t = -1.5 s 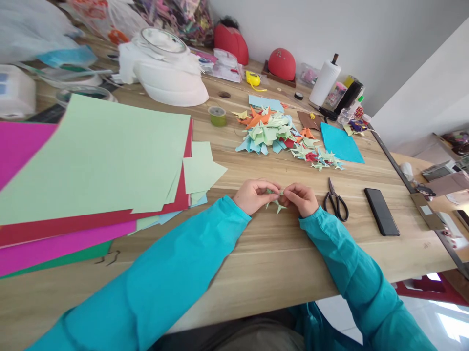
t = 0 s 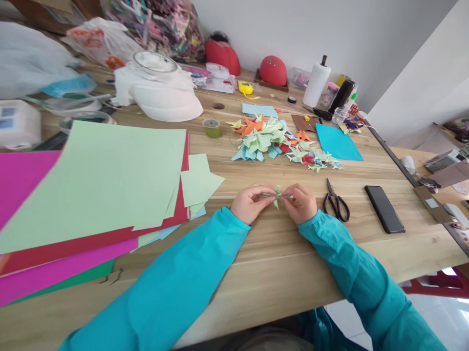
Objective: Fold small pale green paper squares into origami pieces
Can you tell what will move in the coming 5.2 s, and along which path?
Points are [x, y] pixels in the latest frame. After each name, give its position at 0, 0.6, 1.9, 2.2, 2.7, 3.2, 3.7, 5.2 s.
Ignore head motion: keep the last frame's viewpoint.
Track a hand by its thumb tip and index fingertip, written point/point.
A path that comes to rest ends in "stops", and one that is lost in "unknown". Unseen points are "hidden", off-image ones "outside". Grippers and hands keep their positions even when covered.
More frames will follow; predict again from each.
pale green origami piece: [277, 197] [277, 198] [279, 195] [282, 192] [284, 189] [278, 196] [277, 199] [298, 184]
left hand: [277, 198]/[277, 195] [279, 201]/[278, 195] [279, 199]/[278, 195] [276, 195]/[272, 191] [266, 187]/[264, 185] [278, 198]/[274, 195] [275, 199]/[274, 195] [277, 195]/[275, 193]
right hand: [283, 198]/[281, 197] [282, 200]/[278, 199] [285, 197]/[281, 197] [288, 195]/[283, 195] [292, 191]/[287, 192] [283, 198]/[281, 194] [282, 203]/[281, 200] [322, 173]/[320, 172]

